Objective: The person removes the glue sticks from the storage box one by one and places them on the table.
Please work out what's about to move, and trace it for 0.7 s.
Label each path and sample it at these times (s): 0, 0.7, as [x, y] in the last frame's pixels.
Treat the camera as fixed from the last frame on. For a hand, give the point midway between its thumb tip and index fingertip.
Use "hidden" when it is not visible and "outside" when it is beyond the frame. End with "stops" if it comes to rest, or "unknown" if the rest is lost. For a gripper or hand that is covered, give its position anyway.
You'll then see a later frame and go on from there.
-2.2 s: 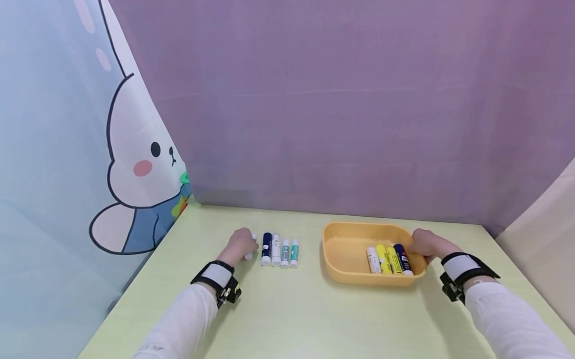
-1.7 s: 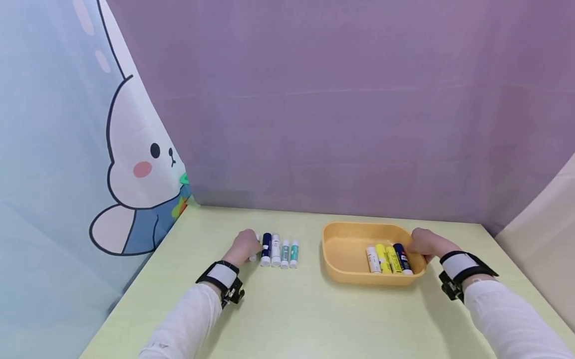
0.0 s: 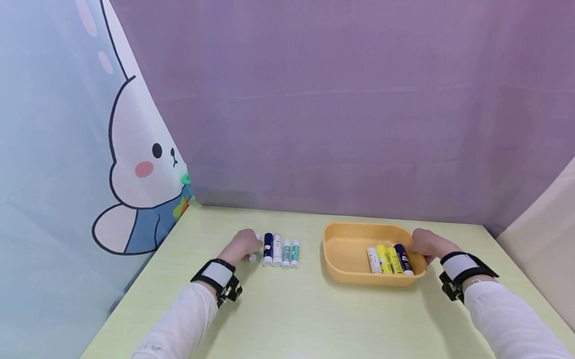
left hand: [255, 247] [278, 201]

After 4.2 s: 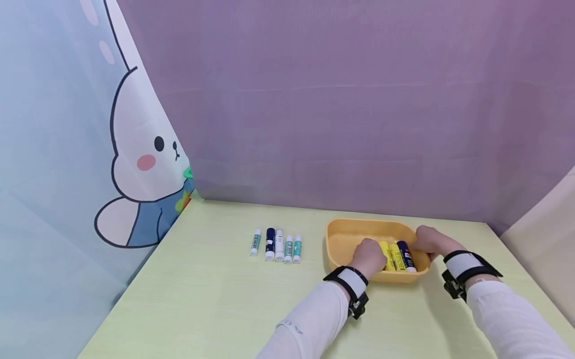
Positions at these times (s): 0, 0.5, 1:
left hand: [378, 257] [378, 254] [359, 224]

